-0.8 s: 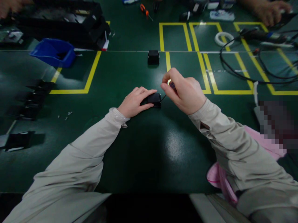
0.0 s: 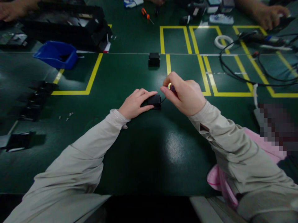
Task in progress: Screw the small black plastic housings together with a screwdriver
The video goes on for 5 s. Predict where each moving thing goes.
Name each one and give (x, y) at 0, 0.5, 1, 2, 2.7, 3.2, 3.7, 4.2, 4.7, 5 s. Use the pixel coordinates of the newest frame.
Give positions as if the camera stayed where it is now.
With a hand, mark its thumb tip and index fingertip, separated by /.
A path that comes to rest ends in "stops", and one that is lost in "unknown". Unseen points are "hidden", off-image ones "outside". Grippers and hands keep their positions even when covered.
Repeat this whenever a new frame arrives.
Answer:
left hand: (155, 107)/(158, 94) (155, 107)/(158, 94) (155, 107)/(158, 94) (155, 106)/(158, 94) (154, 106)/(158, 93) (163, 109)/(162, 101) (161, 105)/(162, 100) (160, 105)/(163, 100) stops
right hand: (164, 89)/(165, 87) (164, 89)/(165, 87) (164, 88)/(164, 87) (170, 87)/(164, 79) (168, 88)/(165, 83) (169, 90)/(165, 80) (166, 91)/(165, 85) stops

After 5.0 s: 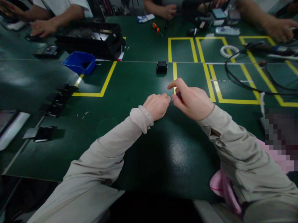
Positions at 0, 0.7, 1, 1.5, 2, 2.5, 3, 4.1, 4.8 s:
small screwdriver: (177, 96) (178, 96) (178, 96) (179, 95) (181, 90) (179, 93) stops
left hand: (167, 107)/(167, 104) (167, 106)/(167, 103) (168, 107)/(167, 103) (168, 107)/(166, 104) (162, 110)/(161, 110) (61, 126)/(57, 122) (45, 129)/(41, 127) (46, 130)/(41, 127) (48, 130)/(39, 128)
right hand: (174, 97)/(171, 89) (174, 97)/(171, 90) (173, 96)/(172, 92) (176, 94)/(173, 91) (181, 88)/(179, 87) (177, 92)/(177, 92) stops

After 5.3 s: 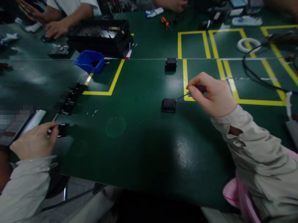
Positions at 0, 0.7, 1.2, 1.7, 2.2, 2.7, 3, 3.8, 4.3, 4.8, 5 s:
small screwdriver: (192, 92) (190, 87) (188, 87) (188, 87) (180, 87) (185, 88) (185, 89) (184, 92) stops
left hand: (61, 127)/(54, 124) (74, 125)/(69, 118) (146, 114)/(151, 101) (167, 109)/(173, 102) (167, 109)/(173, 102) (167, 109)/(174, 100) (167, 109)/(175, 100) (167, 113)/(175, 105) stops
right hand: (191, 90)/(189, 92) (192, 83)/(187, 78) (188, 84)/(184, 81) (189, 83)/(184, 81) (179, 83)/(175, 79) (180, 81)/(183, 81) (179, 84)/(182, 83) (180, 89)/(181, 87) (179, 88)/(180, 87) (181, 88)/(180, 86) (181, 88)/(179, 84)

